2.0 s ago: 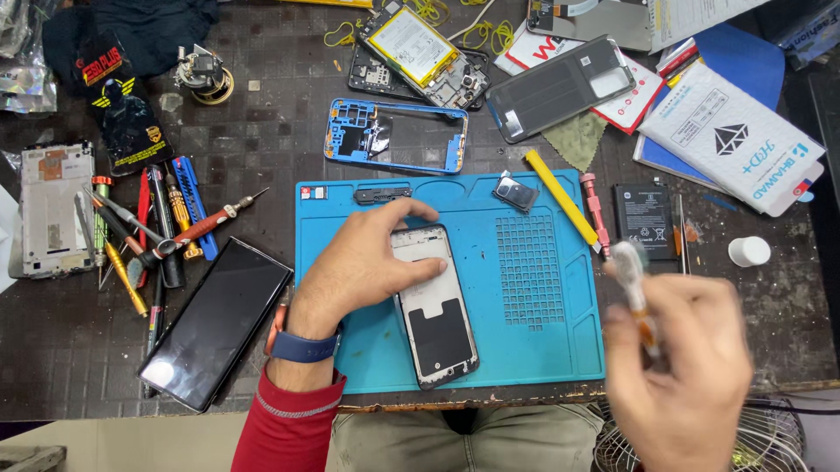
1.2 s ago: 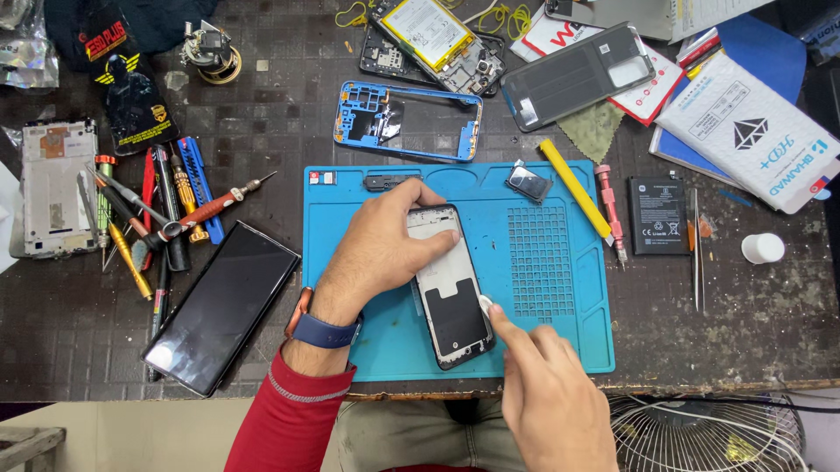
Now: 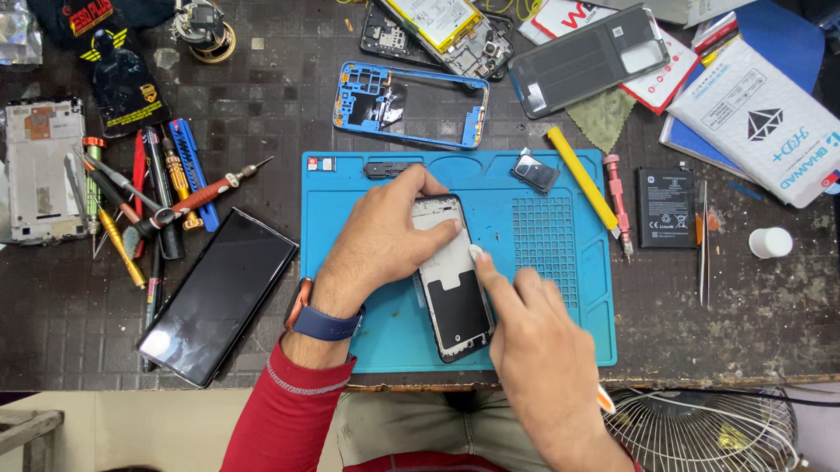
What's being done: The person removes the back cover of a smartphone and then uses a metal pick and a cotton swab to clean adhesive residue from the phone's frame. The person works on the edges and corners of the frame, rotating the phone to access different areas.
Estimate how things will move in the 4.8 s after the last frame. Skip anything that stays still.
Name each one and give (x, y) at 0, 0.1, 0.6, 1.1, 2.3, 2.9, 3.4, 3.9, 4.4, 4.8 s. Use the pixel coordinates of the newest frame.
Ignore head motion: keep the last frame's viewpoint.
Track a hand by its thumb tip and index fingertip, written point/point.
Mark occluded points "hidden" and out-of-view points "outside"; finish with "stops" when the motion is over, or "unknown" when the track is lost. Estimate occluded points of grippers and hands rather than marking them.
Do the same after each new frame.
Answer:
white and orange toothbrush: (476, 256) (485, 286) (480, 270) (486, 289) (471, 228) (471, 239) (508, 338) (499, 338) (495, 328) (517, 306)
right hand: (506, 313)/(481, 257) (512, 344)/(488, 279) (510, 321)/(485, 265) (517, 343)/(492, 287) (506, 264)/(475, 221) (512, 294)/(482, 245) (542, 394)/(516, 335) (530, 385)/(504, 331) (526, 378)/(502, 326) (539, 355)/(527, 311)

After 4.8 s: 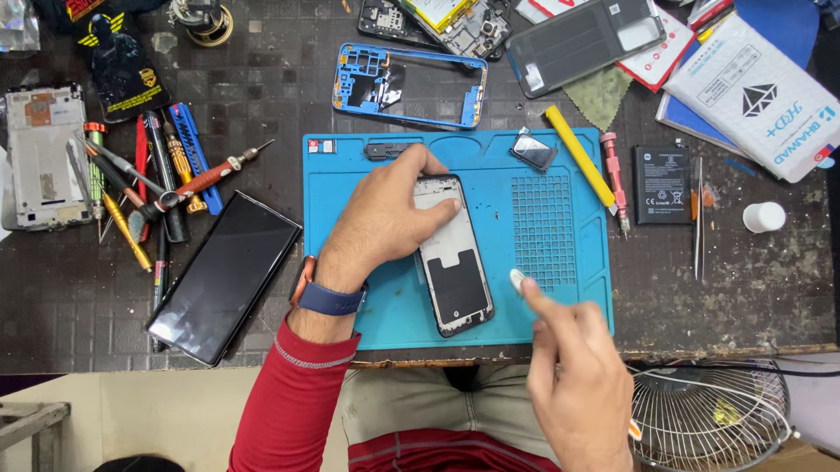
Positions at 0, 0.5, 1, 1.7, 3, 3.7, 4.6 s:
black phone frame with silver inner plate: (451, 254) (455, 258) (454, 255) (455, 256) (473, 239) (448, 227) (458, 227)
white and orange toothbrush: (518, 281) (485, 265) (481, 246) (479, 237) (555, 299) (468, 308) (439, 277)
left hand: (456, 206)/(437, 178) (459, 207)/(438, 178) (457, 205)/(438, 177) (458, 205)/(439, 177) (446, 156)/(471, 148) (333, 170)/(460, 165) (382, 200)/(464, 197)
right hand: (540, 329)/(529, 285) (514, 311)/(493, 270) (519, 288)/(484, 249) (516, 279)/(486, 239) (528, 305)/(530, 297) (492, 356)/(490, 309) (472, 324)/(457, 277)

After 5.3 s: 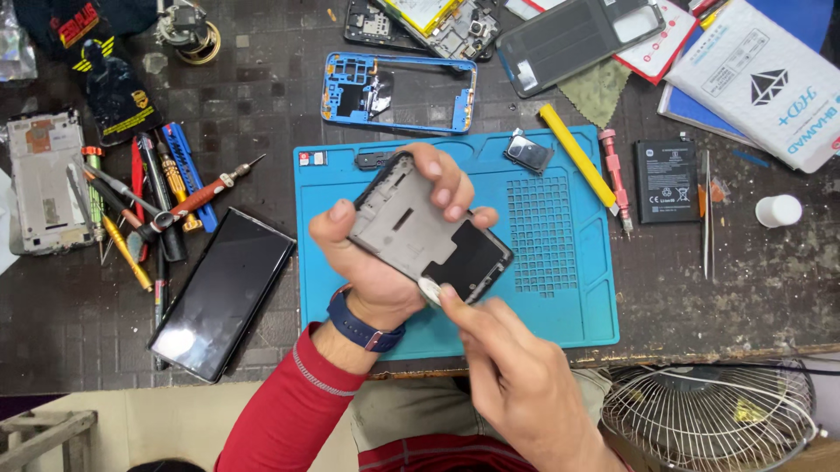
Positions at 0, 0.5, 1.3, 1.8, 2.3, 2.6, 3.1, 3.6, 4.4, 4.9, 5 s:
black phone frame with silver inner plate: (428, 232) (427, 231) (437, 234) (448, 240) (450, 232) (448, 210) (428, 201) (479, 228) (457, 179) (439, 183) (442, 185)
white and orange toothbrush: (433, 292) (454, 304) (446, 289) (552, 265) (566, 259) (557, 258) (464, 311) (630, 320) (537, 248) (515, 262) (511, 262)
left hand: (336, 207)/(426, 191) (324, 198)/(421, 180) (342, 195)/(434, 175) (352, 178)/(455, 175) (347, 160)/(478, 138) (402, 178)/(517, 178) (361, 185)/(476, 185) (399, 171)/(536, 225) (479, 236)/(485, 133) (364, 154)/(494, 160) (369, 158)/(494, 163)
right hand: (473, 341)/(450, 292) (483, 339)/(465, 297) (479, 333)/(468, 285) (535, 281)/(537, 240) (542, 259)/(528, 267) (538, 257)/(517, 249) (480, 349)/(483, 309) (597, 323)/(620, 282) (523, 251)/(509, 247) (532, 304)/(527, 264) (517, 312)/(508, 270)

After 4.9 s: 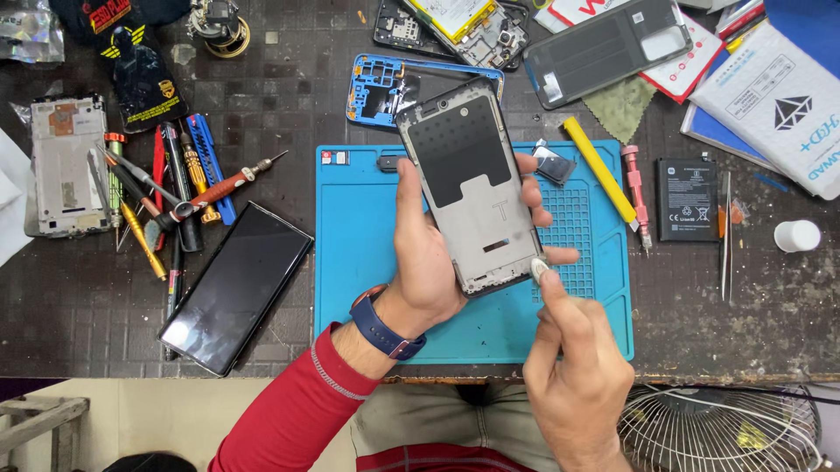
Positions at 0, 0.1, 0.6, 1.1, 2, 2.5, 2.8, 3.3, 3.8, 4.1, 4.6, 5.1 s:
black phone frame with silver inner plate: (470, 187) (471, 190) (477, 196) (469, 194) (472, 195) (467, 198) (464, 195) (451, 190) stops
white and orange toothbrush: (539, 271) (535, 271) (476, 302) (517, 277) (489, 316) (595, 303) (568, 322) (473, 297) (497, 276) (494, 280) (491, 326) (509, 321)
left hand: (396, 155)/(527, 168) (400, 159)/(526, 171) (406, 167)/(531, 175) (401, 169)/(526, 178) (404, 165)/(518, 181) (391, 168)/(521, 176) (384, 164)/(514, 179) (376, 178)/(499, 176) (379, 188)/(494, 175) (383, 190)/(495, 170) (379, 194)/(498, 179) (379, 188)/(500, 179)
right hand: (553, 314)/(553, 275) (538, 322)/(532, 279) (518, 332)/(505, 288) (525, 331)/(515, 290) (489, 315)/(483, 289) (565, 301)/(551, 303) (540, 316)/(559, 283) (504, 343)/(485, 297) (513, 334)/(496, 282) (517, 332)/(498, 281) (494, 341)/(482, 298) (505, 337)/(510, 294)

